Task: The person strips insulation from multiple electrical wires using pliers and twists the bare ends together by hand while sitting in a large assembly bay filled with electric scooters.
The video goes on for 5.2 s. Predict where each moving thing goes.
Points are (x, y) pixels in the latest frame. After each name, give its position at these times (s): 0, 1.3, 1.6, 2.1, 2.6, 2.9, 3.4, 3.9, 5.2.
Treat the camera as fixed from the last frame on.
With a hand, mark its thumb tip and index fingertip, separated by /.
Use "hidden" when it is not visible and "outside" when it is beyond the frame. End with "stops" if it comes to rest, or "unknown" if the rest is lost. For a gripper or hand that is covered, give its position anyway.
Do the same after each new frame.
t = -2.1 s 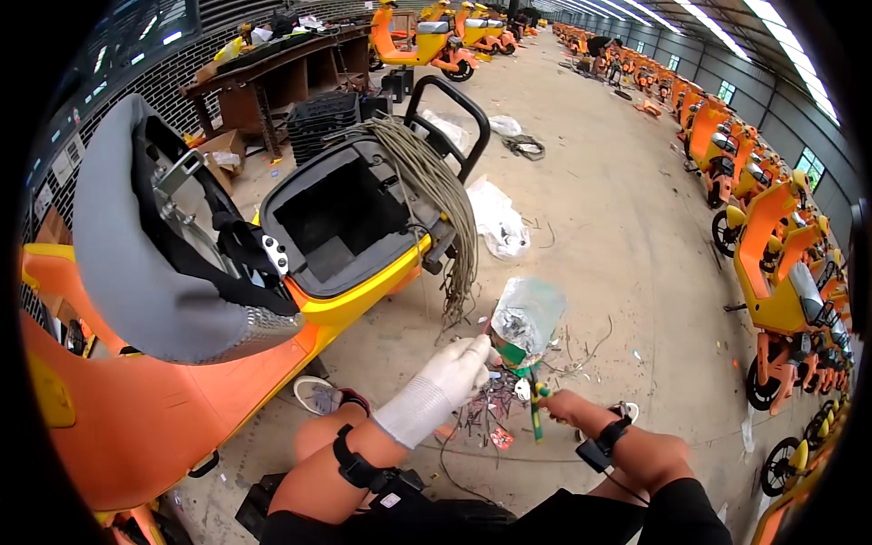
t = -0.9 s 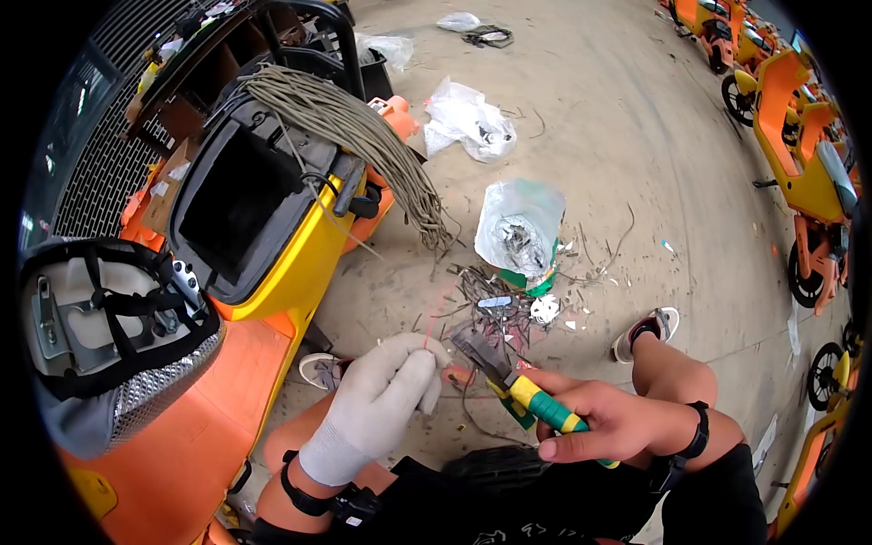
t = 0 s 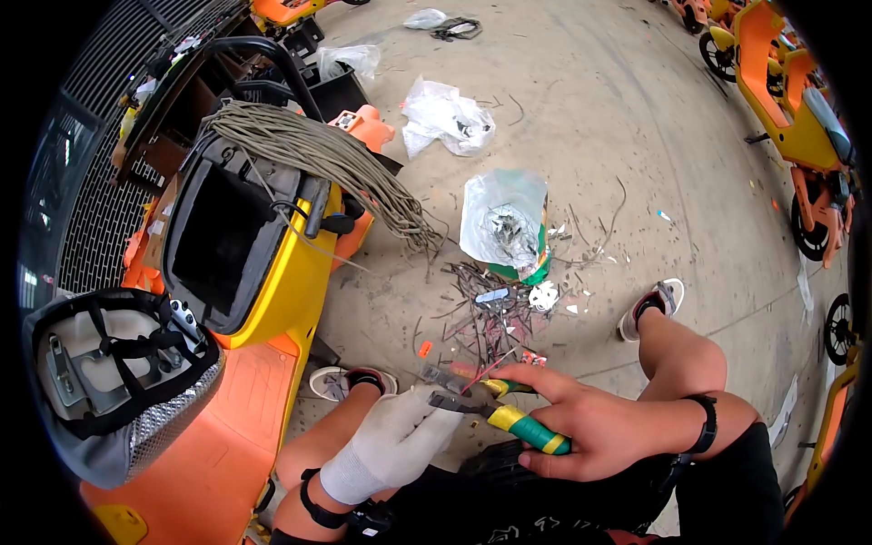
green and yellow pliers: (496, 403) (503, 401) (513, 408) (515, 413) (502, 407) (506, 409) (505, 424) (499, 384) (524, 380)
thin red-insulated wire: (474, 381) (466, 379) (463, 398) (461, 402) (462, 397) (461, 400) (451, 422) (444, 386) hidden
left hand: (451, 414)/(463, 404) (452, 406)/(467, 402) (451, 415)/(470, 422) (448, 419)/(471, 430) (450, 419)/(473, 428) (450, 417)/(473, 430) (441, 444)/(466, 452) (424, 410)/(451, 418) (392, 399)/(399, 390)
right hand: (529, 466)/(546, 448) (526, 454)/(536, 437) (544, 460)/(533, 456) (548, 466)/(531, 466) (535, 466)/(523, 457) (536, 463)/(533, 456) (548, 470)/(526, 477) (538, 447)/(538, 445) (519, 402)/(533, 399)

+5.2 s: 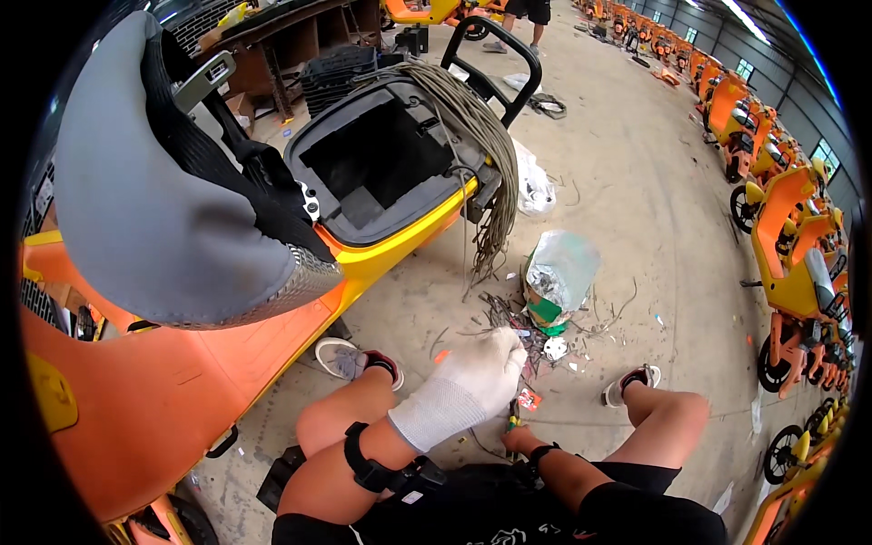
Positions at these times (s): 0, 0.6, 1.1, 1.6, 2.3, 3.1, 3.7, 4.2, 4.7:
green and yellow pliers: (512, 417) (530, 419) stops
thin red-insulated wire: hidden (577, 317) (575, 364) (589, 393) (590, 403) (591, 381) (627, 379) (614, 403) (601, 402)
left hand: (521, 352)/(515, 352) (557, 326)/(556, 325) (571, 370)/(567, 366) (582, 396)/(581, 390) (558, 414)/(555, 411) (509, 391)/(512, 391) (507, 422)/(508, 396) (534, 462)/(534, 440) (530, 453)/(540, 431)
right hand: (501, 435)/(511, 438) (594, 323)/(594, 317) (582, 377)/(586, 359) (599, 394)/(606, 386) (624, 405)/(632, 397) (650, 377)/(653, 377) (639, 382)/(640, 380) (634, 391)/(634, 385) (626, 382)/(628, 374)

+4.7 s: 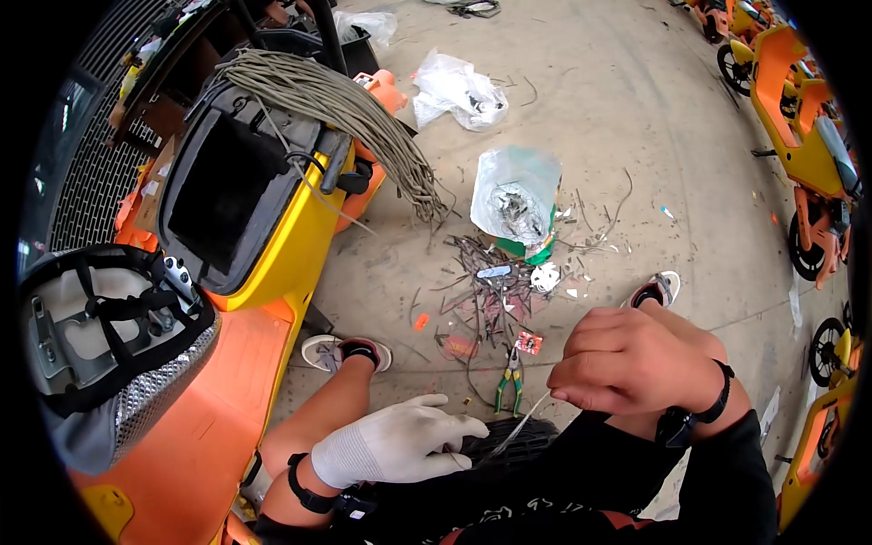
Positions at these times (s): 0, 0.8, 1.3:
thin red-insulated wire: (518, 429) (536, 420) (492, 428)
left hand: (465, 466)/(483, 432) (491, 464)/(506, 430) (497, 472)/(537, 436)
right hand: (564, 392)/(564, 381) (561, 415)/(564, 400) (547, 411)/(545, 400)

